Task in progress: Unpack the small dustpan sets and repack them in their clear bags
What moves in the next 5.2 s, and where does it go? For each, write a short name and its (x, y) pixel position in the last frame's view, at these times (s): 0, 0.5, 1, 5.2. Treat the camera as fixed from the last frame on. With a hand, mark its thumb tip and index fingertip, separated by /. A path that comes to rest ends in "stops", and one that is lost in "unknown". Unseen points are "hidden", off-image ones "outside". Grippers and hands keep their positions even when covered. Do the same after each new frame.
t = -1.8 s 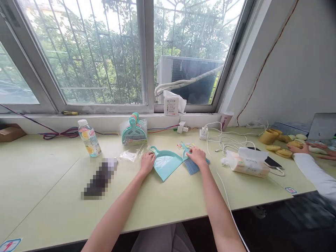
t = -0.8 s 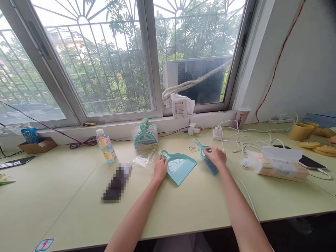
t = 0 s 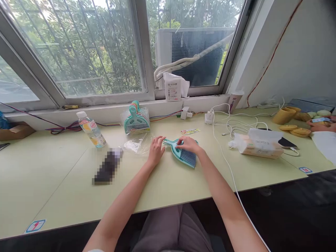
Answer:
teal dustpan: (182, 152) (180, 153) (181, 151) (166, 138)
teal hand brush with blue bristles: (183, 153) (181, 154) (182, 153) (166, 139)
left hand: (164, 148)/(167, 141) (161, 149)/(170, 146) (164, 151)/(170, 149) (161, 143)/(160, 139)
right hand: (177, 148)/(179, 146) (173, 149)/(174, 147) (173, 150)/(175, 149) (185, 136)/(187, 134)

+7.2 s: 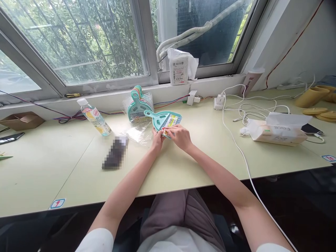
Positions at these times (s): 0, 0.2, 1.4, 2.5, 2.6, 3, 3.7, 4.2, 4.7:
teal dustpan: (166, 121) (166, 121) (173, 123) (169, 123) (168, 122) (168, 121) (169, 119) (170, 118) (175, 119)
teal hand brush with blue bristles: (165, 122) (165, 121) (171, 123) (167, 124) (166, 123) (166, 121) (168, 119) (169, 118) (174, 119)
colorful printed label card: (170, 125) (171, 126) (178, 124) (173, 126) (172, 125) (171, 125) (173, 125) (175, 126) (178, 128)
clear plastic bag: (140, 132) (140, 132) (144, 129) (148, 120) (145, 119) (151, 118) (157, 117) (161, 113) (169, 112)
left hand: (164, 131)/(158, 123) (164, 131)/(157, 123) (145, 132)/(144, 128) (156, 125)/(153, 123) (149, 123)/(139, 121) (154, 122)/(159, 121) (169, 130)/(162, 122) (167, 130)/(157, 121) (171, 135)/(161, 122)
right hand: (167, 131)/(165, 130) (170, 128)/(168, 125) (180, 127)/(180, 124) (174, 128)/(174, 125) (174, 127)/(174, 125) (173, 127)/(174, 124) (174, 127)/(175, 124) (178, 123)/(179, 122) (186, 117)/(184, 119)

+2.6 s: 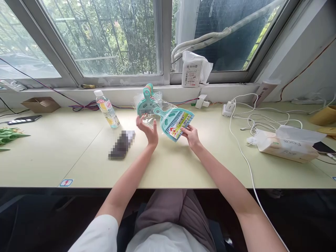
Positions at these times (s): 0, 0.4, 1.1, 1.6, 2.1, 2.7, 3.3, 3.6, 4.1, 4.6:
teal dustpan: (175, 122) (176, 121) (177, 119) (178, 118) (183, 119) (179, 118) stops
teal hand brush with blue bristles: (174, 122) (174, 121) (176, 119) (177, 118) (182, 119) (179, 118) stops
clear plastic bag: (155, 115) (160, 116) (166, 115) (170, 111) (178, 111) (175, 111) (179, 115) (177, 115) (177, 117) (178, 118)
left hand: (157, 120)/(148, 117) (162, 120)/(167, 120) (176, 129)/(170, 120) (174, 129)/(165, 119) (178, 134)/(169, 120) (177, 130)/(165, 117) (175, 127)/(176, 123) (178, 129)/(176, 123) (174, 126)/(173, 120) (176, 131)/(175, 125)
right hand: (181, 127)/(181, 125) (180, 127)/(181, 125) (181, 127)/(182, 124) (186, 123)/(186, 123) (194, 119)/(191, 121) (187, 124)/(188, 119) (188, 123)/(190, 121) (187, 123)/(189, 122) stops

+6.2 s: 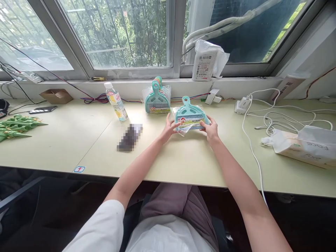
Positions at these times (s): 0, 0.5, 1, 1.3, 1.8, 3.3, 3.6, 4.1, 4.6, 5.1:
teal dustpan: (190, 117) (190, 113) (171, 114) (152, 106) (151, 104) (154, 104) stops
teal hand brush with blue bristles: (189, 117) (189, 113) (171, 114) (153, 107) (151, 104) (154, 105) stops
colorful printed label card: (190, 122) (189, 119) (171, 120) (154, 114) stops
clear plastic bag: (187, 121) (188, 115) (171, 116) (153, 107) (151, 104) (154, 105) stops
left hand: (182, 126)/(177, 115) (178, 122)/(179, 123) (158, 118)/(157, 112) (146, 115)/(142, 113) (158, 116)/(159, 116) (165, 122)/(169, 123) (168, 124)/(171, 126) (169, 124)/(171, 125) (172, 125)/(172, 117) (173, 126)/(172, 116)
right hand: (200, 122)/(204, 116) (200, 120)/(203, 117) (182, 124)/(187, 117) (167, 118)/(168, 111) (163, 115)/(166, 108) (175, 130)/(171, 126) (175, 130)/(167, 126) stops

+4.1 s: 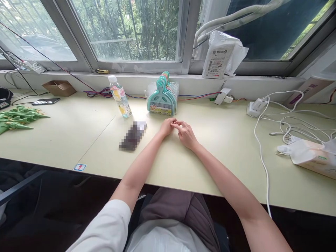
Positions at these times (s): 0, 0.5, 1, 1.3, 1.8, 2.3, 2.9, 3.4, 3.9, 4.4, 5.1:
left hand: (175, 124)/(177, 125) (179, 125)/(179, 116) (179, 126)/(179, 115) (181, 128)/(180, 116) (179, 127)/(181, 121) (181, 129)/(181, 124) stops

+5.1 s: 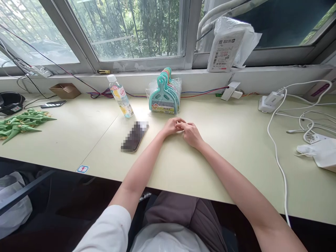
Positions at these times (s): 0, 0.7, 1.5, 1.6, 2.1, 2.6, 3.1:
teal dustpan: (162, 100) (162, 99) (172, 114) (175, 122) (202, 123) (194, 120) (190, 112)
teal hand brush with blue bristles: (162, 101) (162, 100) (172, 114) (175, 122) (201, 124) (192, 120) (188, 113)
colorful printed label card: (163, 109) (161, 109) (173, 124) (177, 131) (204, 131) (200, 132) (199, 126)
clear plastic bag: (162, 101) (161, 100) (171, 115) (174, 123) (199, 130) (195, 128) (191, 120)
left hand: (183, 128)/(185, 124) (175, 120)/(174, 111) (182, 132)/(186, 133) (189, 140)/(193, 141) (187, 121)/(177, 112) (179, 119)/(181, 118) (175, 116)/(176, 111)
right hand: (185, 131)/(175, 126) (189, 130)/(179, 121) (189, 123)/(188, 115) (189, 123)/(192, 114) (212, 122)/(209, 123) (215, 119)/(214, 117) (205, 124)/(211, 119)

